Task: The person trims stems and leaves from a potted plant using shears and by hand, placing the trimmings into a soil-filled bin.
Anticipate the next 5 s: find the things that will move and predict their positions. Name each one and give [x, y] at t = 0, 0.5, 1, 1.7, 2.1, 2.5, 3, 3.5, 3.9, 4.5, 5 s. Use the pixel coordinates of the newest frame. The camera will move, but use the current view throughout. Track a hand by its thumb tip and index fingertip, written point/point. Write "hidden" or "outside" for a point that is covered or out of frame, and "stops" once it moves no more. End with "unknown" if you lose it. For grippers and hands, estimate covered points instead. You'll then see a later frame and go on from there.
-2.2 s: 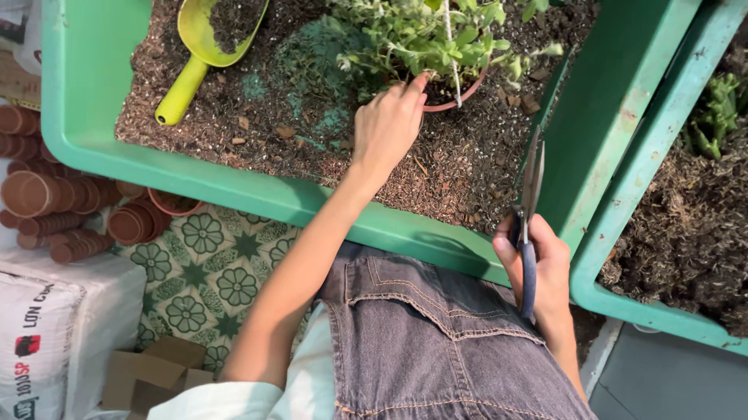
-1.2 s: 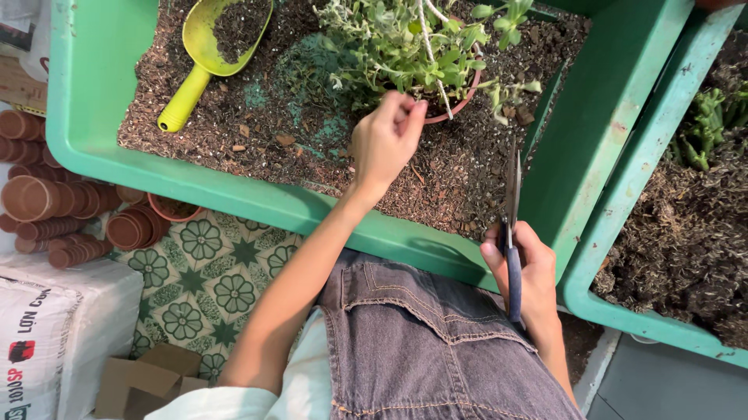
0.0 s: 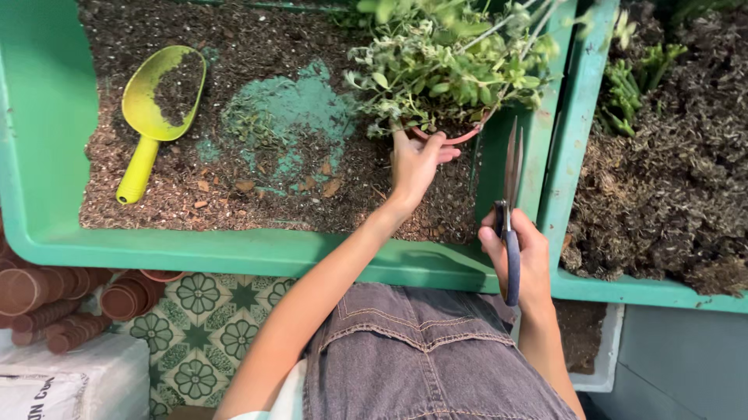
blue and yellow handled shears: [507, 216] [509, 217] [499, 215] [458, 195] [451, 194] [447, 197] [445, 206] [460, 212] [455, 223] [486, 226] [460, 195]
white plastic pot hanger: [526, 33] [514, 45] stops
left hand: [438, 133]/[422, 123] [449, 148]/[416, 125] [433, 143]/[428, 122] [413, 184]/[423, 147] [398, 185]/[406, 154] [404, 189]/[393, 168] [395, 158]/[383, 145] [364, 140]/[395, 156] [333, 134]/[383, 147] [383, 164]/[393, 158] [421, 182]/[418, 178]
right hand: [480, 230]/[487, 226] [482, 233]/[489, 230] [474, 234]/[483, 230] [467, 209]/[445, 235] [468, 201]/[444, 243] [470, 200]/[441, 247] [467, 212]/[441, 257] [476, 224]/[465, 260] [468, 236]/[468, 273] [499, 245]/[488, 274] [463, 204]/[457, 238]

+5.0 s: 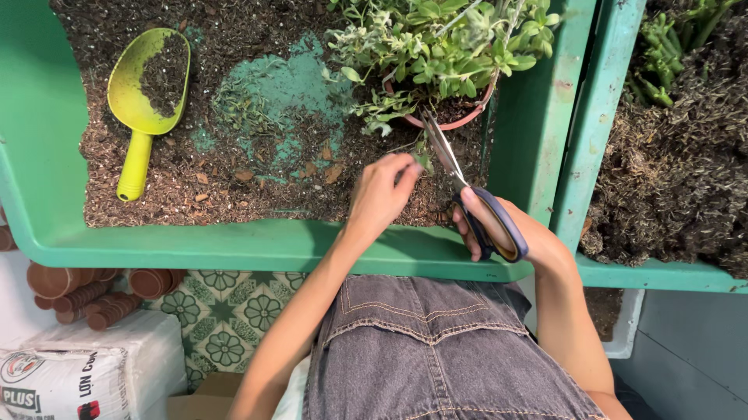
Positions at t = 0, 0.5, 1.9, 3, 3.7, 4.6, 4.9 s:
blue and yellow handled shears: [458, 182] [459, 180] [448, 187] [414, 179] stops
white plastic pot hanger: [505, 16] [505, 16] [505, 16] [505, 16] outside outside [528, 14]
left hand: [419, 165]/[416, 159] [418, 134]/[403, 105] [354, 125]/[369, 114] [385, 81]/[382, 78] [390, 75]/[387, 80] [388, 89]/[384, 84] [389, 100]/[391, 91]
right hand: [463, 189]/[459, 223] [467, 191]/[460, 223] [463, 193]/[448, 233] [441, 172]/[457, 165] [481, 101]/[487, 102] [568, 52]/[556, 52] [541, 13]/outside

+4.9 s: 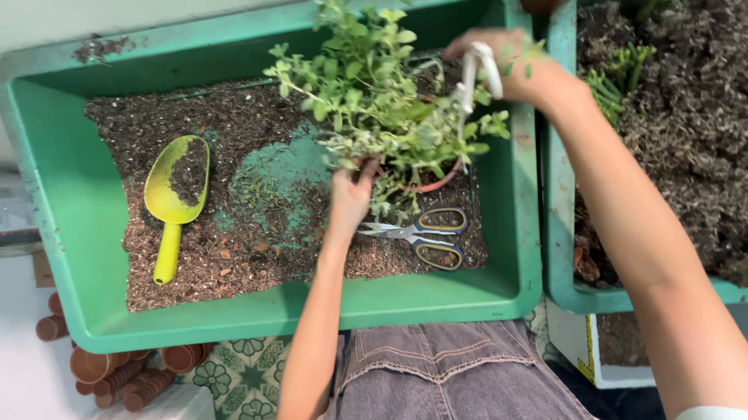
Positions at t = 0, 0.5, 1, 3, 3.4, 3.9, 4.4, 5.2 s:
white plastic pot hanger: [465, 96] [474, 105] [448, 50] [727, 225] [705, 141] [650, 140] [588, 141] [559, 161]
left hand: [376, 165]/[377, 157] [378, 164]/[375, 153] [340, 151]/[340, 143] [377, 213]/[373, 207] [364, 210]/[362, 203] [368, 211]/[367, 203] [375, 212]/[375, 204] [401, 158]/[386, 128]
right hand: [494, 78]/[473, 66] [474, 112]/[443, 105] [458, 125]/[452, 121] outside/[743, 108] [708, 118]/[735, 106] [656, 158]/[668, 136] [607, 162]/[617, 137] [437, 262]/[438, 236]

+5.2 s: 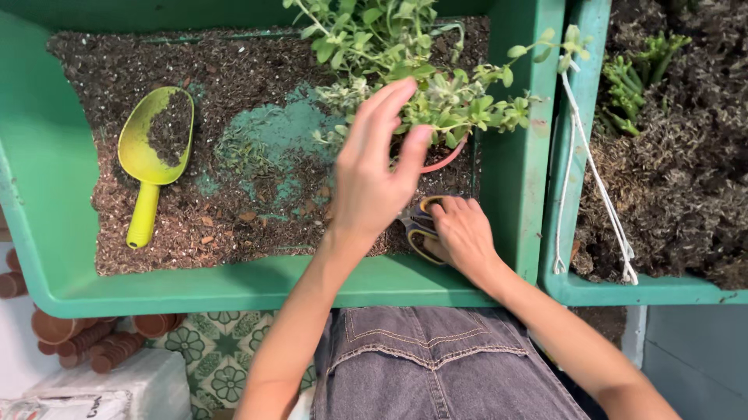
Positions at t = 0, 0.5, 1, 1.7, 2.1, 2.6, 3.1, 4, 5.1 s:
blue and yellow handled shears: [409, 222] [563, 280] [508, 266] [428, 236] [422, 215] [408, 212] [414, 205] [417, 203] [436, 235]
thin leafy sprig: hidden hidden hidden [331, 104] [324, 112] [327, 109] [326, 107] [321, 109] [213, 133]
left hand: [418, 125]/[406, 89] [451, 205]/[466, 182] [346, 125]/[342, 115] [368, 112]/[369, 109] [331, 119]/[337, 118] [333, 122]/[335, 116] [328, 125]/[331, 118] [323, 130]/[327, 123] [233, 160]/[232, 157]
right hand: [432, 239]/[436, 212] [569, 329]/[560, 287] [474, 303]/[487, 285] [428, 263]/[434, 274] [428, 233]/[424, 257] [413, 228]/[414, 255] [420, 219]/[417, 249] [423, 221]/[428, 249] [452, 270]/[440, 262]

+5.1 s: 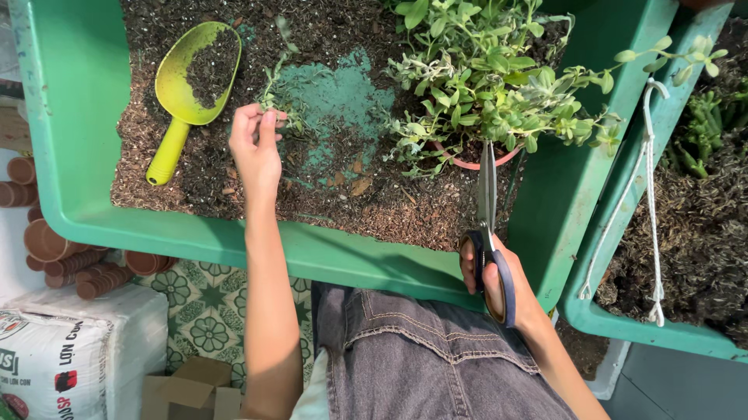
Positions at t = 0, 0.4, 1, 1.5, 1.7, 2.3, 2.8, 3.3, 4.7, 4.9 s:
blue and yellow handled shears: [486, 231] [484, 231] [488, 238] [492, 220] [500, 218] [488, 195] [483, 185] stops
thin leafy sprig: [276, 77] [302, 80] stops
pale wilted sprig: [418, 70] [418, 70] [418, 70] [418, 70] [418, 70] [418, 70] [415, 85] [403, 88] [403, 101] [343, 84]
left hand: [269, 113]/[267, 110] [262, 114]/[245, 104] [471, 119]/[467, 97] [450, 127]/[451, 110] [461, 121]/[465, 92] [453, 167]/[469, 152] [462, 106]/[451, 100] [449, 95]/[447, 88] [442, 106]/[445, 94] [377, 100]/[380, 89]
right hand: [491, 269]/[468, 259] [487, 271]/[466, 258] [495, 281]/[463, 260] [519, 258]/[464, 258] [529, 260]/[474, 255] [519, 215]/[467, 245] [521, 189]/[470, 235] [514, 184]/[466, 230] [506, 185]/[474, 230] [513, 187]/[475, 230]

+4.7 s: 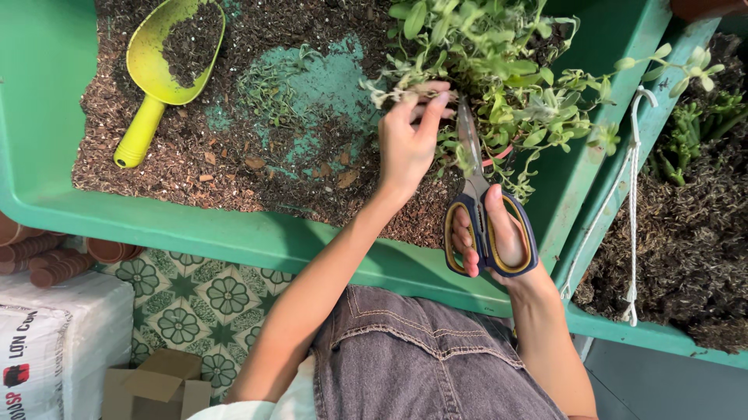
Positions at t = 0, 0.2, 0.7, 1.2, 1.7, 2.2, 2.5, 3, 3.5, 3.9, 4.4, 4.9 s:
blue and yellow handled shears: [476, 181] [476, 180] [474, 180] [470, 165] [470, 162] [475, 169] [473, 189] [474, 192] [471, 171] [468, 173] stops
pale wilted sprig: [403, 92] [339, 70] [294, 89] [258, 104] stops
small green leafy sprig: hidden [412, 66] [412, 66] [411, 56] [407, 58] [380, 58] [257, 75] [277, 107] stops
left hand: [439, 99]/[442, 87] [371, 89]/[374, 78] [304, 97]/[281, 84] [444, 68]/[422, 90] [434, 69]/[430, 77] [384, 60]/[391, 68] [251, 55]/[267, 72] [449, 122]/[446, 116] [428, 133]/[430, 125] [441, 98]/[435, 89] [445, 95]/[439, 91] [442, 89]/[440, 87]
right hand: [500, 185]/[466, 228] [508, 188]/[467, 229] [512, 190]/[464, 229] [507, 173]/[458, 215] [497, 172]/[459, 212] [505, 183]/[465, 221] [510, 202]/[465, 238] [514, 203]/[465, 240] [513, 175]/[465, 224] [506, 170]/[460, 221] [499, 171]/[460, 220] [492, 177]/[460, 225]

